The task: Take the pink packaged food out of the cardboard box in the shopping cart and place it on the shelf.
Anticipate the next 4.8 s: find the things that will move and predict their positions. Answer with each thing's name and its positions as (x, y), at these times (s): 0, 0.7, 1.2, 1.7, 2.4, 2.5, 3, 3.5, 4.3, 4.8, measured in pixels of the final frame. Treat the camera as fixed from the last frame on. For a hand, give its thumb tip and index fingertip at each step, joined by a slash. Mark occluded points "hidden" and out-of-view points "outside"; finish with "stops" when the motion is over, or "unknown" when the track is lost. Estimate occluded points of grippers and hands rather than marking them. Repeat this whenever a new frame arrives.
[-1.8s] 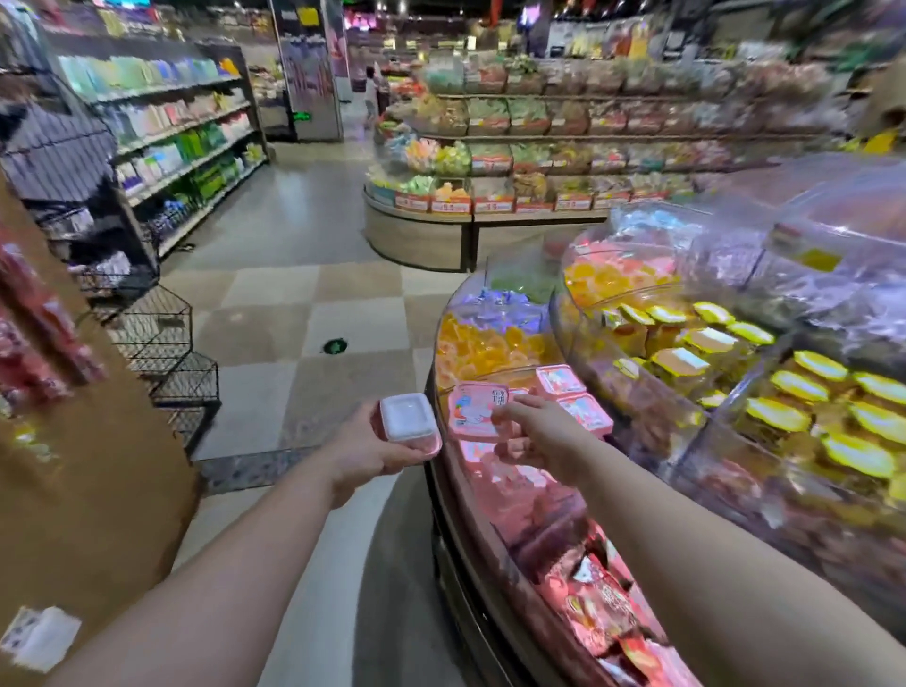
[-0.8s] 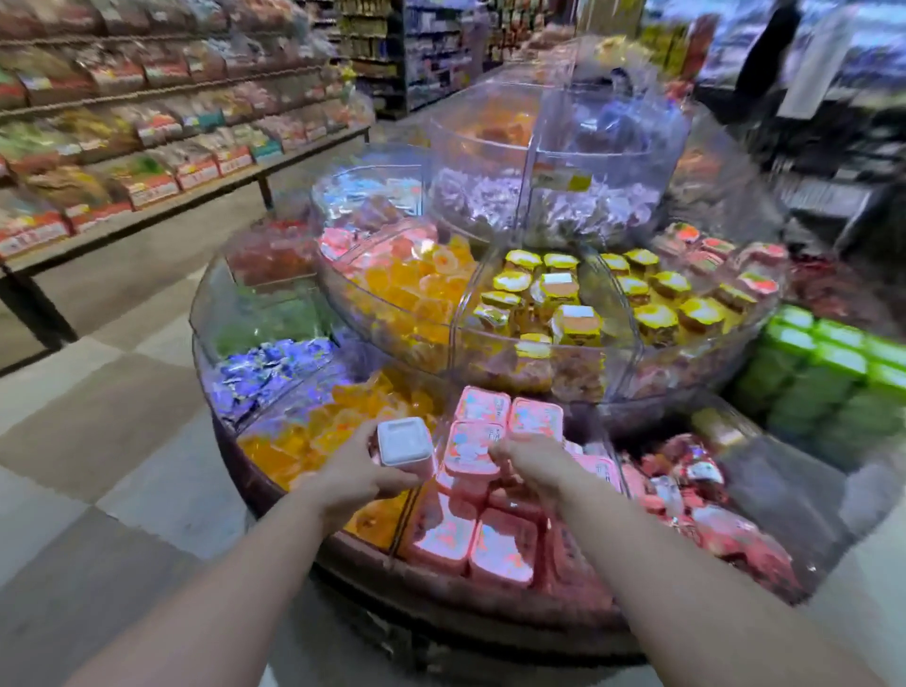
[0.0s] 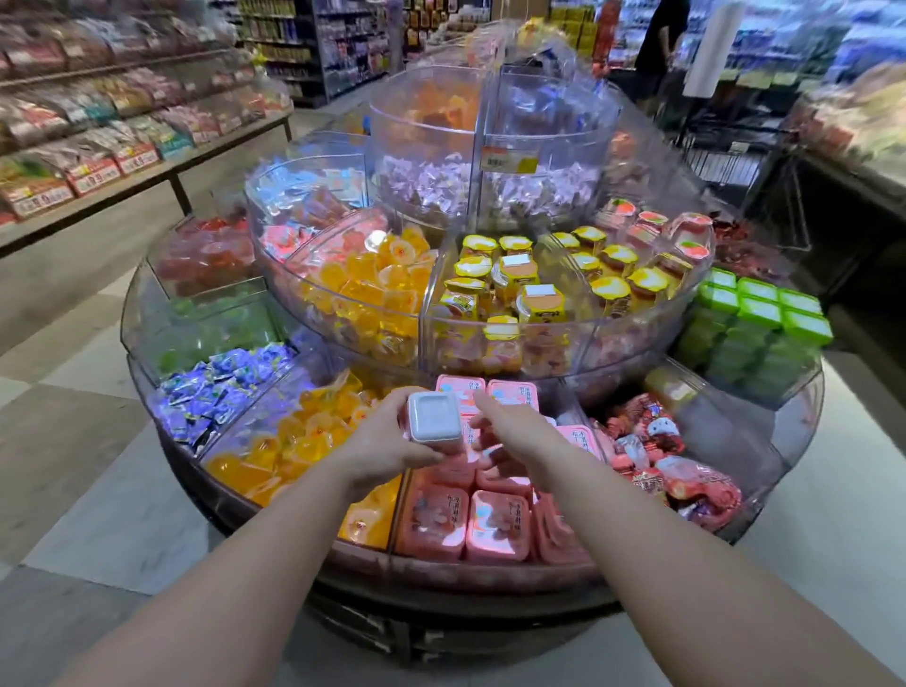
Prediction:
pink-lidded jelly cup: (435, 418) (508, 409) (504, 435) (508, 415) (509, 448) (510, 445) (510, 445) (510, 445) hidden hidden
pink-lidded jelly cup: (473, 441) (517, 477) (517, 477) (517, 477) hidden hidden hidden hidden hidden hidden
left hand: (441, 463)/(438, 400) (494, 403)/(491, 389) (512, 474)/(484, 405) (527, 461)/(479, 400) (492, 460)/(479, 442) (490, 459)/(479, 443) (505, 453)/(487, 423) (705, 436)/(667, 400) outside (898, 258)/(884, 243)
right hand: (470, 393)/(469, 430) (533, 428)/(525, 384) (515, 473)/(514, 397) (511, 434)/(530, 403) (515, 471)/(529, 415) (516, 469)/(533, 412) (526, 466)/(547, 414) (712, 435)/(715, 399) outside outside

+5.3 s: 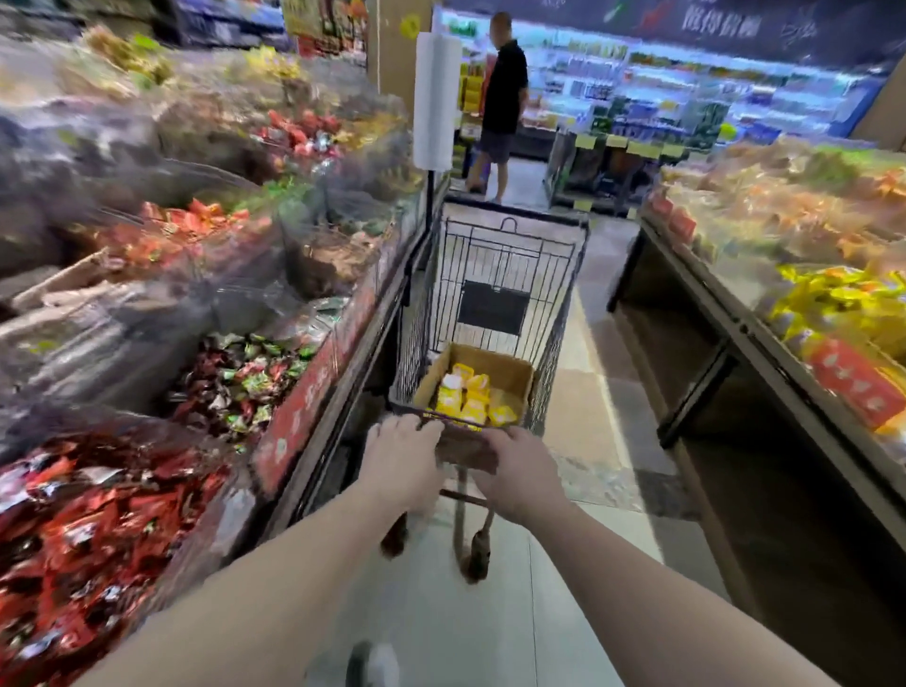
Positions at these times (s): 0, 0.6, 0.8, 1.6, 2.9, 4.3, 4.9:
pink-lidded jelly cup: hidden (496, 432) (496, 432) (493, 453) (446, 395) (453, 345) (405, 408)
pink-lidded jelly cup: (452, 382) (452, 382) (452, 382) (452, 382) (450, 381) (475, 348) (408, 394)
left hand: (447, 467)/(440, 428) (451, 345)/(449, 323) (464, 358)/(453, 340) (466, 420)/(453, 401) (461, 401)/(435, 386) (466, 368)/(445, 348) (437, 430)/(377, 415)
right hand: (475, 470)/(479, 436) (510, 356)/(509, 337) (507, 373)/(501, 359) (493, 438)/(487, 443) (455, 383)/(460, 373) (477, 357)/(474, 346) (435, 401)/(402, 387)

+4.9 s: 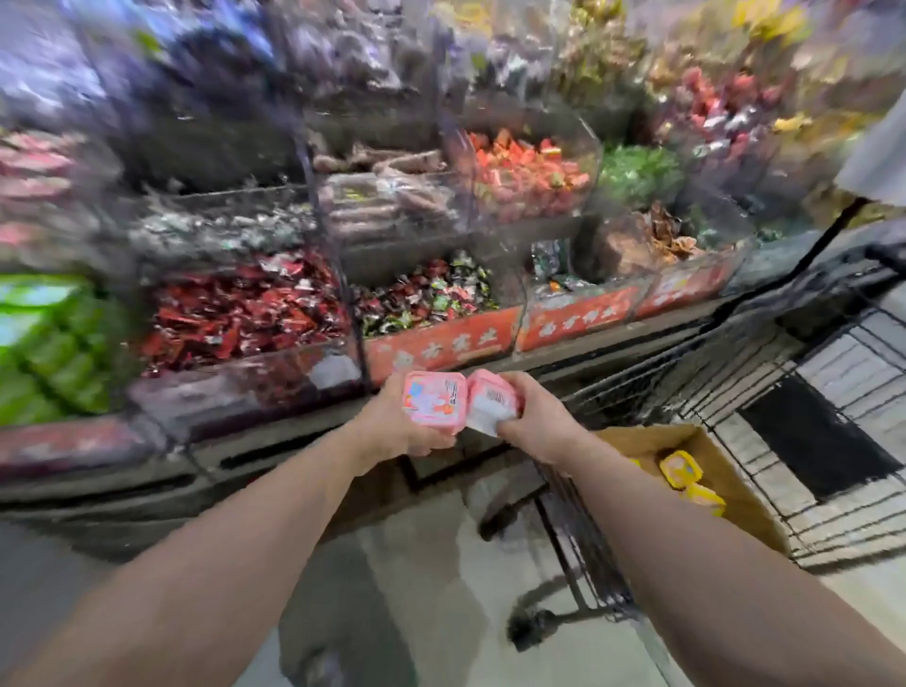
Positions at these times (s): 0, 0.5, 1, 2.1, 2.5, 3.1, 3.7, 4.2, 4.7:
pink-lidded jelly cup: (435, 399) outside outside outside outside outside outside stops
pink-lidded jelly cup: (490, 401) outside outside outside outside outside outside outside outside
left hand: (454, 450)/(433, 387) outside outside outside outside outside outside outside outside
right hand: (501, 430)/(489, 390) outside outside outside outside outside outside outside outside

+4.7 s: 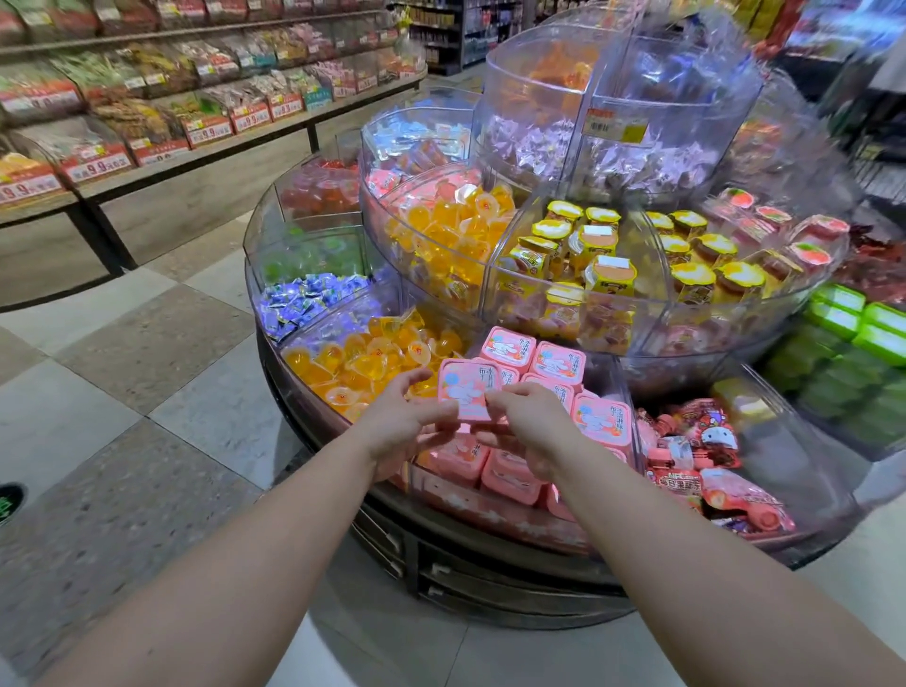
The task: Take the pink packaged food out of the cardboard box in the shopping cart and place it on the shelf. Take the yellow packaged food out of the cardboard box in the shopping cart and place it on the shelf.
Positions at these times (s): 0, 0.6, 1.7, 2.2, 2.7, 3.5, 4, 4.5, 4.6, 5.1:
pink-lidded jelly cup: (469, 390) (464, 426) (489, 425) (489, 425) hidden hidden hidden hidden hidden hidden
left hand: (460, 415)/(438, 377) (466, 450)/(458, 402) (544, 438)/(507, 375) outside/(866, 400) outside outside outside outside outside outside/(882, 238)
right hand: (483, 404)/(484, 400) (472, 456)/(494, 426) (585, 423)/(596, 384) outside outside outside outside outside outside outside

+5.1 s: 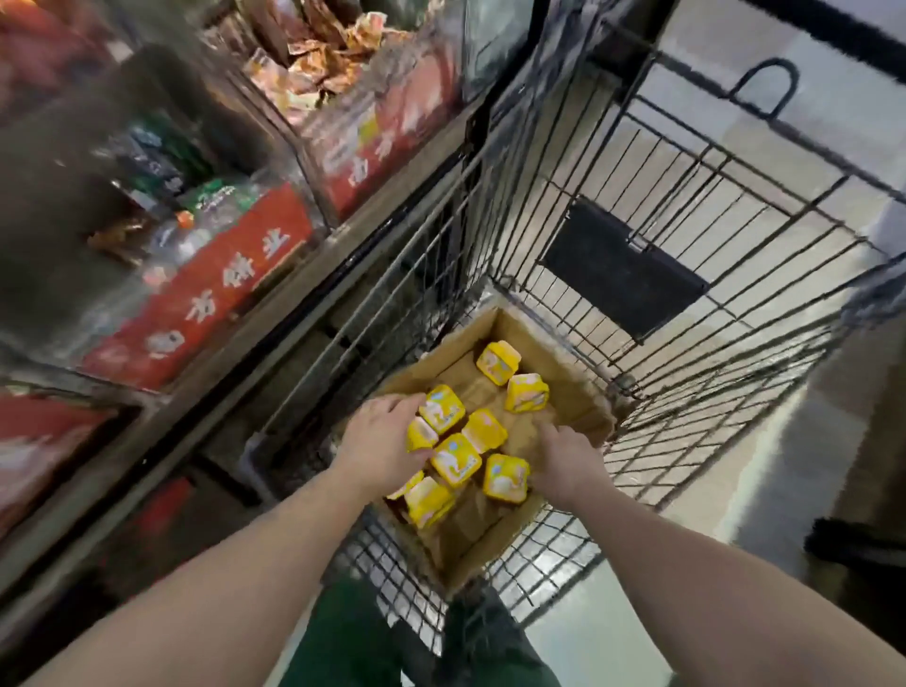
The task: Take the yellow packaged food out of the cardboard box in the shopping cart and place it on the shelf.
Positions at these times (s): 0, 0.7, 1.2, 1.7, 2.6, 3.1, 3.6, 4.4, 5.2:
yellow-lidded jelly cup: (507, 477) (498, 478) (452, 465) (435, 465) (308, 502) outside hidden hidden hidden
yellow-lidded jelly cup: (484, 431) (484, 431) (484, 431) (483, 429) (393, 471) outside hidden hidden outside
left hand: (434, 448)/(423, 389) (455, 474)/(440, 429) (458, 492)/(434, 430) (447, 495)/(420, 434) (332, 555)/(312, 448) outside unknown
right hand: (524, 476)/(536, 424) (511, 500)/(510, 461) (472, 449)/(493, 419) (467, 445)/(496, 418) (393, 536)/(380, 422) outside unknown

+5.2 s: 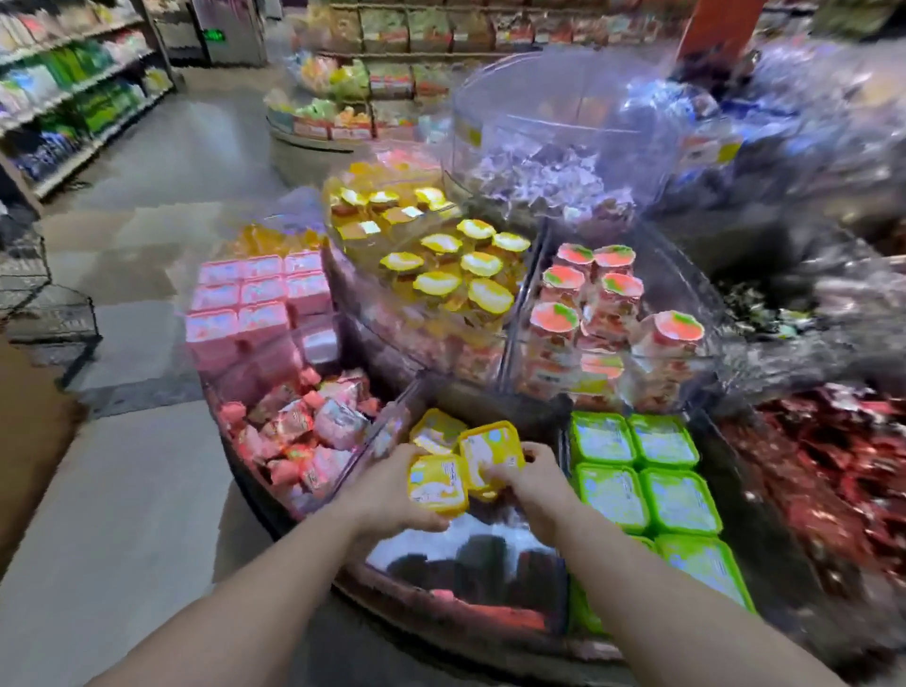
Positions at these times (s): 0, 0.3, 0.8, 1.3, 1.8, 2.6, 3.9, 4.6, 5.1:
yellow-lidded jelly cup: (437, 484) (422, 502) (424, 510) (422, 493) (422, 513) (407, 483) (472, 614) hidden hidden
yellow-lidded jelly cup: (491, 455) (488, 474) (485, 466) (482, 460) (482, 460) (482, 460) (482, 460) hidden hidden
left hand: (443, 520)/(431, 464) (425, 547)/(430, 481) (426, 558)/(434, 489) (429, 541)/(425, 469) (419, 539)/(406, 472) (402, 527)/(411, 492) outside outside outside
right hand: (474, 471)/(499, 455) (478, 479)/(490, 477) (482, 471)/(513, 476) (463, 481)/(471, 494) (443, 544)/(443, 551) (427, 503)/(428, 502) outside outside outside

